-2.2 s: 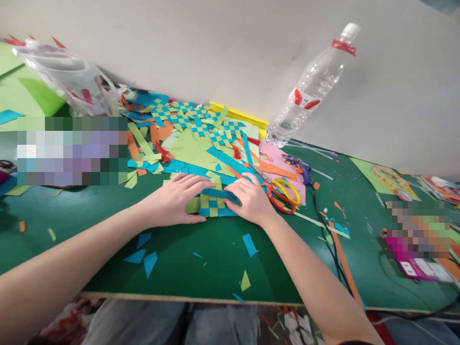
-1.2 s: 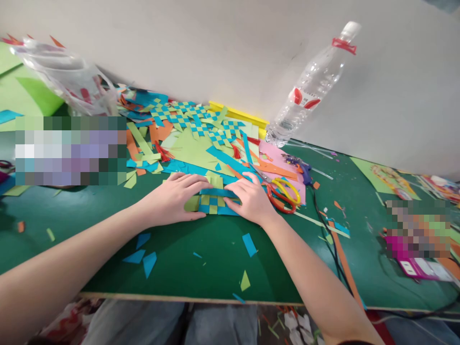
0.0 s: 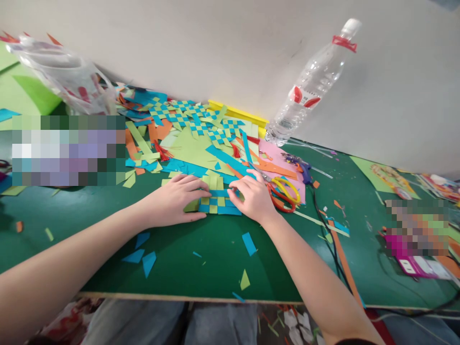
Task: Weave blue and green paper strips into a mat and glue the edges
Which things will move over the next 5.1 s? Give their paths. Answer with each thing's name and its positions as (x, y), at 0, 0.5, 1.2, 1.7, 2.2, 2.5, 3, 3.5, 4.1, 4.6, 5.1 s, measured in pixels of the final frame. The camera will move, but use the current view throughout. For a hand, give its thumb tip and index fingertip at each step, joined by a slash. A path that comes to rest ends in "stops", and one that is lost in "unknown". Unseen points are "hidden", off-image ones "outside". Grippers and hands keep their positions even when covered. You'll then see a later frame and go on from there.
left hand: (206, 213)/(210, 199) (207, 213)/(215, 194) (206, 213)/(215, 199) (207, 211)/(212, 196) (205, 206)/(209, 196) (206, 206)/(207, 196) (205, 204)/(206, 196) (205, 204)/(206, 196) (204, 202)/(205, 195) (205, 200)/(214, 168) (204, 199)/(211, 188)
right hand: (230, 189)/(230, 190) (228, 195)/(227, 198) (226, 198)/(223, 198) (233, 190)/(227, 179) (217, 207)/(214, 195) (215, 209)/(213, 195) (215, 210)/(214, 195) (217, 206)/(214, 197) (221, 209)/(216, 204) (222, 212)/(214, 207) (222, 206)/(213, 199)

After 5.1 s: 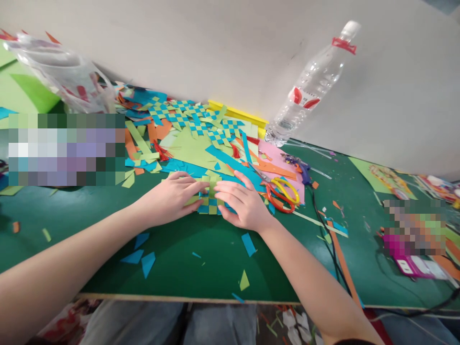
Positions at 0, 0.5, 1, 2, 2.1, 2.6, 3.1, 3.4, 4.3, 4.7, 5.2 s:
blue and green woven paper mat: (211, 197) (211, 197) (212, 196) (213, 195) (213, 195) (215, 194) (214, 194) (215, 191) (214, 183) (214, 186) (213, 188)
left hand: (203, 199)/(210, 189) (203, 200)/(206, 194) (204, 199)/(207, 190) (204, 194)/(199, 188) (204, 195)/(199, 190) (207, 198)/(205, 196) (209, 201)/(204, 201) (207, 197)/(202, 197) (204, 188)/(199, 187) (205, 190)/(200, 185) (201, 185)/(197, 191)
right hand: (221, 206)/(213, 199) (217, 204)/(212, 194) (226, 193)/(221, 189) (227, 191)/(226, 194) (227, 191)/(226, 194) (227, 192)/(226, 193) (227, 191)/(225, 192) (226, 190)/(226, 183) (229, 188)/(229, 189) stops

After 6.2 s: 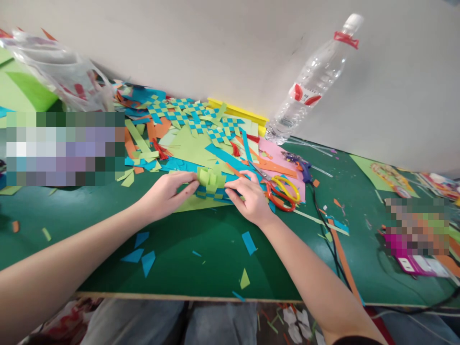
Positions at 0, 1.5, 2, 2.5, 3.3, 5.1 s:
blue and green woven paper mat: (211, 187) (204, 202) (202, 201) (202, 201) (199, 192) (198, 187)
left hand: (198, 183)/(194, 192) (207, 196)/(199, 199) (206, 191)/(191, 202) (206, 192)/(197, 198) (201, 183)/(199, 185) (196, 177)/(191, 182)
right hand: (227, 190)/(224, 190) (217, 203)/(218, 204) (219, 200)/(220, 203) (220, 198)/(215, 196) (220, 198)/(224, 200) (221, 194)/(231, 201)

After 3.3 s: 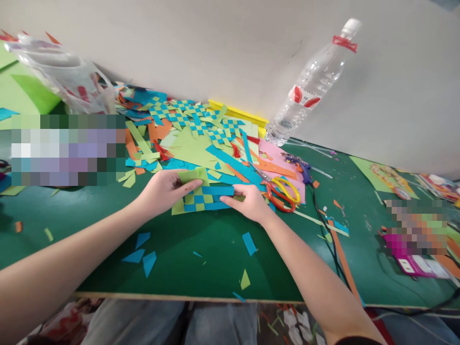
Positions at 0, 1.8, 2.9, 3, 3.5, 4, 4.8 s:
blue and green woven paper mat: (200, 193) (199, 188) (210, 209) (213, 206) (213, 205) (213, 207) (217, 209)
left hand: (202, 184)/(200, 186) (196, 178)/(192, 183) (216, 203)/(206, 206) (214, 200)/(206, 205) (213, 199)/(197, 205) (213, 201)/(197, 207) (216, 205)/(189, 205)
right hand: (220, 199)/(224, 201) (222, 195)/(231, 202) (218, 195)/(221, 201) (221, 191)/(223, 196) (223, 188)/(226, 194) (216, 202)/(219, 187) (218, 196)/(221, 189)

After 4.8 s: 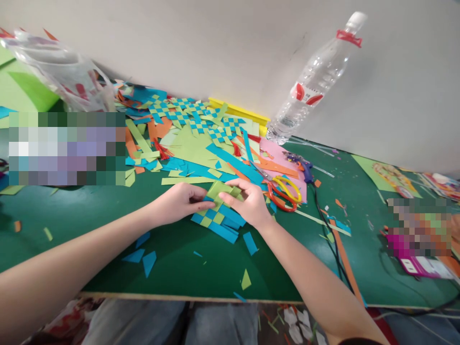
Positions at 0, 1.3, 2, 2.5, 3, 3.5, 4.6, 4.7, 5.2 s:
blue and green woven paper mat: (218, 209) (219, 212) (217, 201) (217, 201) (216, 203) (214, 205) (204, 199) stops
left hand: (216, 204)/(190, 204) (217, 204)/(194, 211) (210, 194)/(186, 199) (209, 194)/(186, 199) (212, 199)/(187, 200) (214, 207)/(207, 208) unknown
right hand: (218, 195)/(222, 188) (218, 195)/(222, 192) (223, 191)/(226, 186) (223, 188)/(229, 197) (222, 189)/(227, 195) (220, 192)/(225, 198) (216, 201)/(213, 198) stops

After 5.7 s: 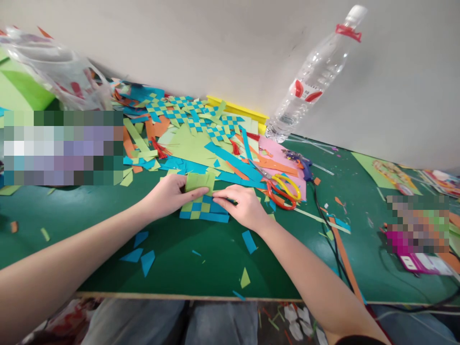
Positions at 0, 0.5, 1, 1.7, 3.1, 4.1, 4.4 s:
blue and green woven paper mat: (202, 198) (202, 199) (202, 199) (201, 201) (200, 193) (197, 190) (197, 190)
left hand: (207, 191)/(178, 196) (208, 191)/(182, 198) (207, 192)/(187, 200) (206, 191)/(182, 197) (205, 186)/(195, 192) (202, 181)/(194, 186) (201, 181)/(193, 183)
right hand: (214, 200)/(210, 198) (214, 202)/(209, 197) (212, 205)/(205, 198) (212, 205)/(206, 198) (215, 199)/(219, 200) (213, 206)/(217, 206) (213, 204)/(216, 204)

